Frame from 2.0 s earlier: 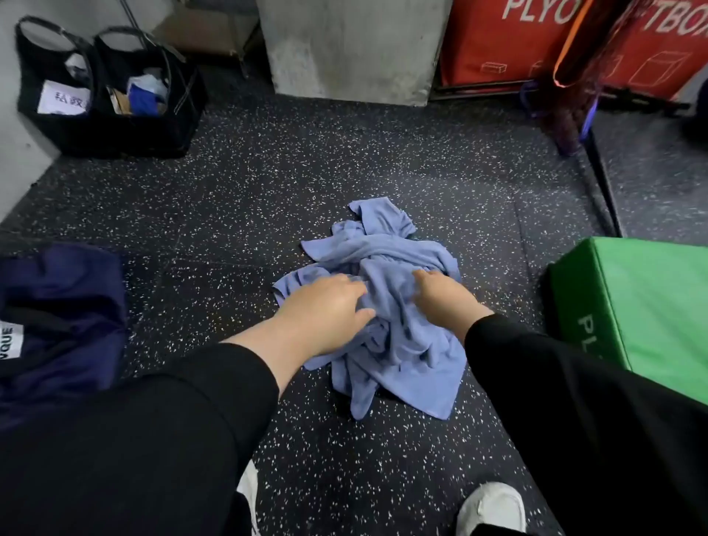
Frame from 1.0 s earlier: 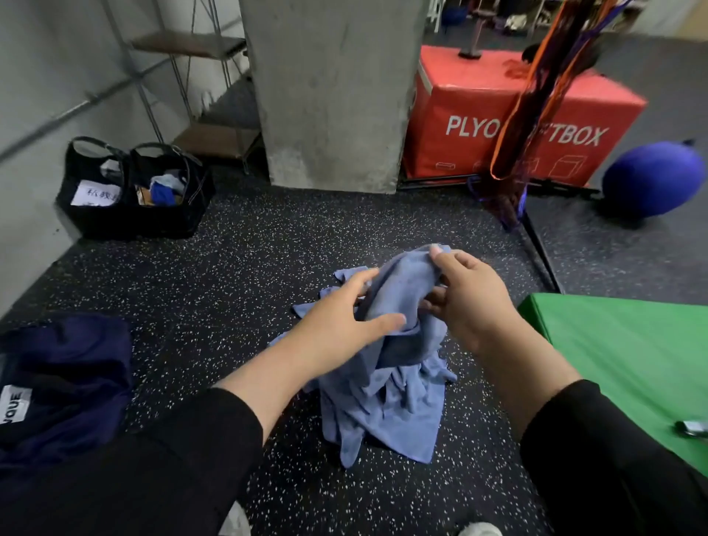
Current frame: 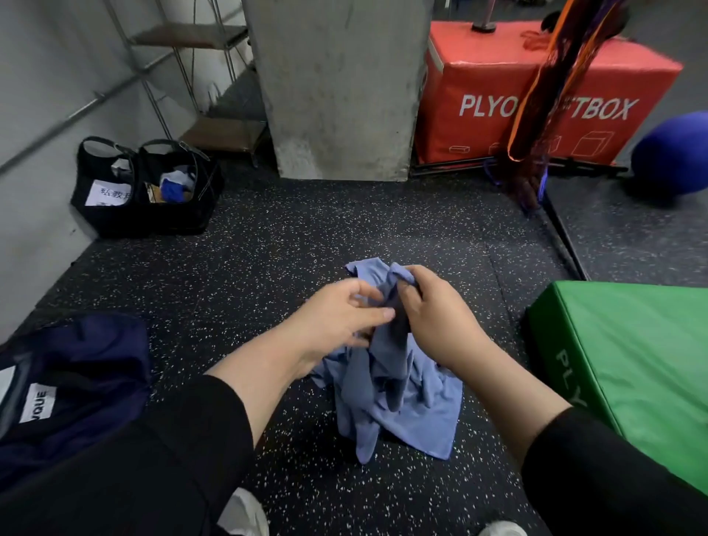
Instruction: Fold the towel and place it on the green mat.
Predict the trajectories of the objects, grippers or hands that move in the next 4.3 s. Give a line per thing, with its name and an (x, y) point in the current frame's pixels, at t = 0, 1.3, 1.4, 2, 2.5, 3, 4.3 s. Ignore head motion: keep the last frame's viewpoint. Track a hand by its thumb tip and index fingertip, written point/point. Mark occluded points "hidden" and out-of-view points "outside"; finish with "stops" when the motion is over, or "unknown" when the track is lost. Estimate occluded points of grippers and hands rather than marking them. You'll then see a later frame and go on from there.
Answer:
blue towel: (382, 343) (360, 362) (376, 351) (383, 357) (365, 309) (385, 354) (380, 360)
left hand: (391, 314)/(387, 301) (393, 293)/(380, 288) (397, 339)/(379, 335) (393, 283)/(398, 293) (301, 210)/(306, 242) (389, 287)/(369, 309) (381, 289)/(390, 272)
right hand: (402, 280)/(397, 293) (386, 287)/(401, 305) (402, 272)/(408, 292) (383, 292)/(400, 301) (434, 286)/(433, 297) (407, 279)/(412, 291) (384, 290)/(378, 297)

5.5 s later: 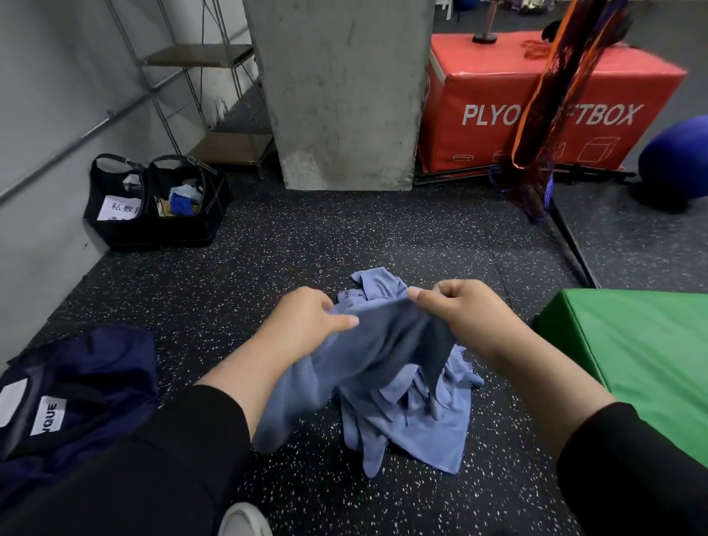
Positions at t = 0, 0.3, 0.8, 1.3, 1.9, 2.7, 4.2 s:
blue towel: (360, 348) (376, 359) (386, 353) (388, 361) (389, 351) (370, 369) (379, 351)
left hand: (354, 317)/(336, 317) (346, 284)/(347, 299) (386, 287)/(387, 300) (390, 293)/(394, 296) (387, 291)/(392, 273) (371, 347)/(351, 346) (258, 322)/(276, 301)
right hand: (407, 290)/(436, 310) (407, 300)/(404, 305) (399, 297)/(399, 299) (404, 301)/(398, 316) (409, 292)/(394, 297) (437, 294)/(440, 304) (491, 301)/(482, 309)

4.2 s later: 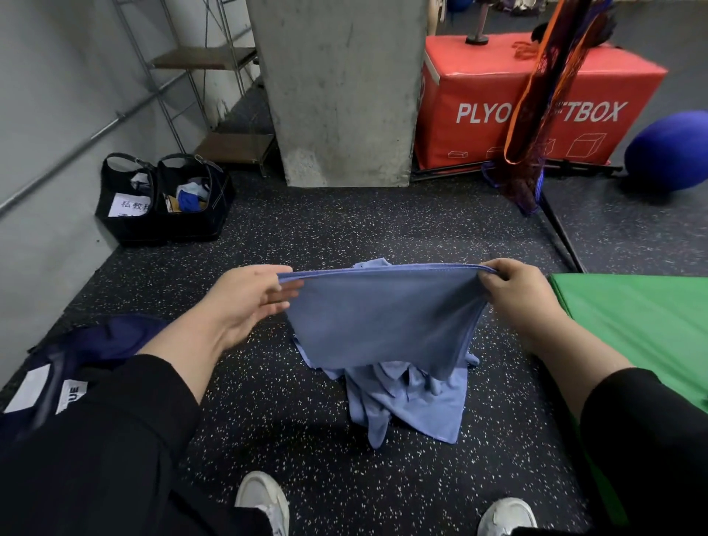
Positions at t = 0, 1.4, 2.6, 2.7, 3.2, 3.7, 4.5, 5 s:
blue towel: (384, 317) (411, 343) (383, 299) (380, 300) (382, 323) (398, 318) (401, 319) (390, 329)
left hand: (277, 293)/(293, 276) (393, 324)/(395, 307) (297, 249)/(297, 257) (302, 244)/(300, 258) (357, 254)/(358, 263) (399, 266)/(404, 275) (392, 278)/(416, 282) (395, 297)/(370, 288)
right hand: (482, 273)/(474, 280) (398, 256)/(401, 266) (481, 233)/(468, 234) (466, 238)/(456, 253) (422, 272)/(408, 284) (410, 267)/(388, 268) (418, 264)/(403, 269) (408, 277)/(406, 274)

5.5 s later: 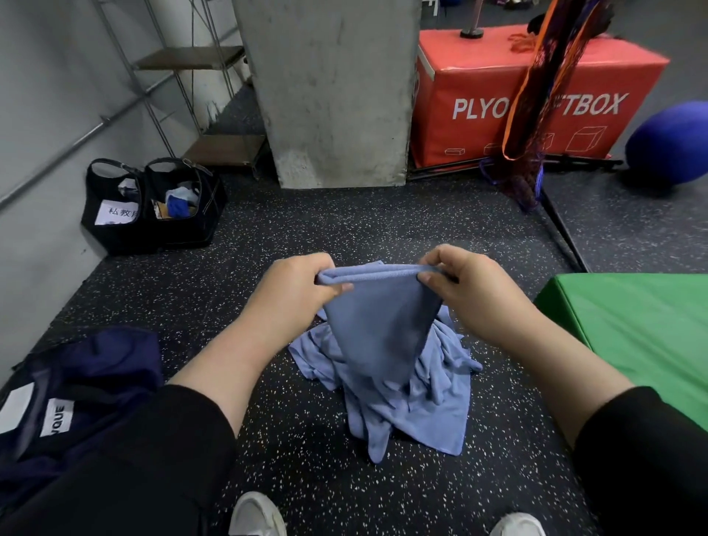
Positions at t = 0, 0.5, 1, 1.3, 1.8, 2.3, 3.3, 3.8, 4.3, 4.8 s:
blue towel: (382, 320) (394, 332) (381, 341) (395, 328) (391, 320) (409, 312) (417, 313) (550, 335) (655, 393) outside
left hand: (348, 280)/(320, 289) (378, 298)/(368, 292) (366, 283)/(357, 293) (373, 277)/(396, 283) (404, 306)/(401, 297) (413, 351)/(407, 319) (336, 367)/(337, 356) (475, 354)/(478, 340) (593, 387)/(595, 379) (666, 468)/(666, 463)
right hand: (421, 270)/(423, 275) (414, 272)/(416, 278) (387, 293)/(414, 314) (377, 284)/(396, 300) (409, 270)/(401, 267) (442, 234)/(439, 235) (518, 255)/(511, 254) (694, 309)/(688, 309) outside outside

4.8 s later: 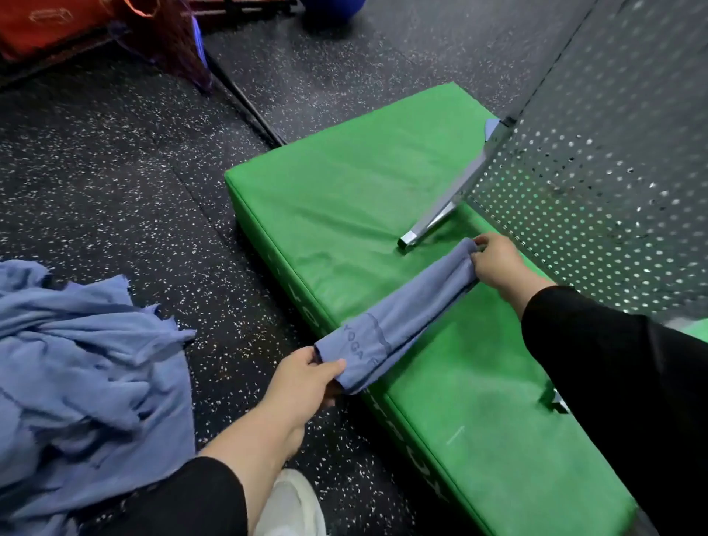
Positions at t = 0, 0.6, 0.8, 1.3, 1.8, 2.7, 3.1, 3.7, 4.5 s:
blue towel: (400, 314) (401, 291) (398, 282) stops
left hand: (342, 364)/(344, 356) (350, 336)/(336, 298) (380, 377)/(373, 327) (304, 348)/(297, 326) outside outside outside unknown
right hand: (474, 256)/(472, 248) (454, 256)/(465, 244) (414, 284)/(433, 262) (342, 282)/(346, 265) outside outside/(8, 397) outside unknown

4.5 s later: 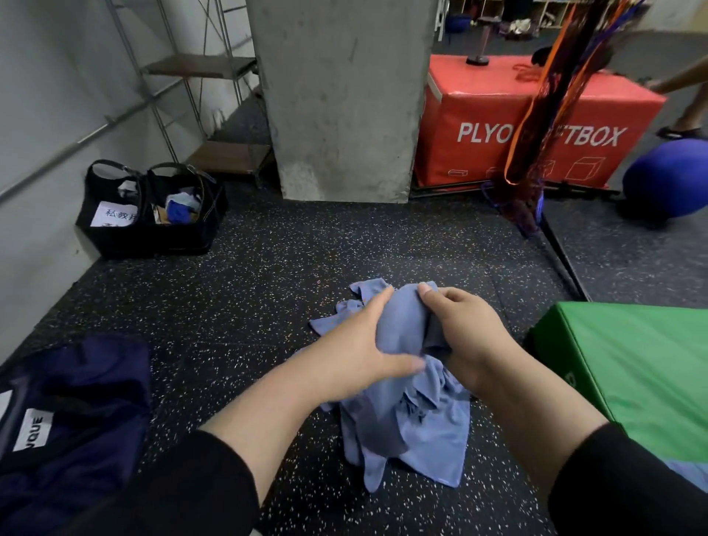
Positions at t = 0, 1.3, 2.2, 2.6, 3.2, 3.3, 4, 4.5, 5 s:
blue towel: (393, 359) (423, 366) (386, 373) (387, 368) (398, 348) (404, 355) (403, 362) (401, 350) (413, 374)
left hand: (425, 362)/(394, 286) (438, 329)/(432, 286) (401, 277)/(399, 294) (408, 284)/(415, 303) (378, 253)/(374, 266) (415, 289)/(413, 277) (415, 294)/(407, 312) (380, 261)/(360, 292) (416, 301)/(414, 313)
right hand: (418, 286)/(416, 303) (430, 289)/(433, 295) (394, 309)/(410, 302) (416, 298)/(411, 313) (412, 289)/(421, 305) (410, 294)/(419, 301) (409, 296)/(404, 309) (404, 309)/(417, 317) (416, 302)/(404, 304)

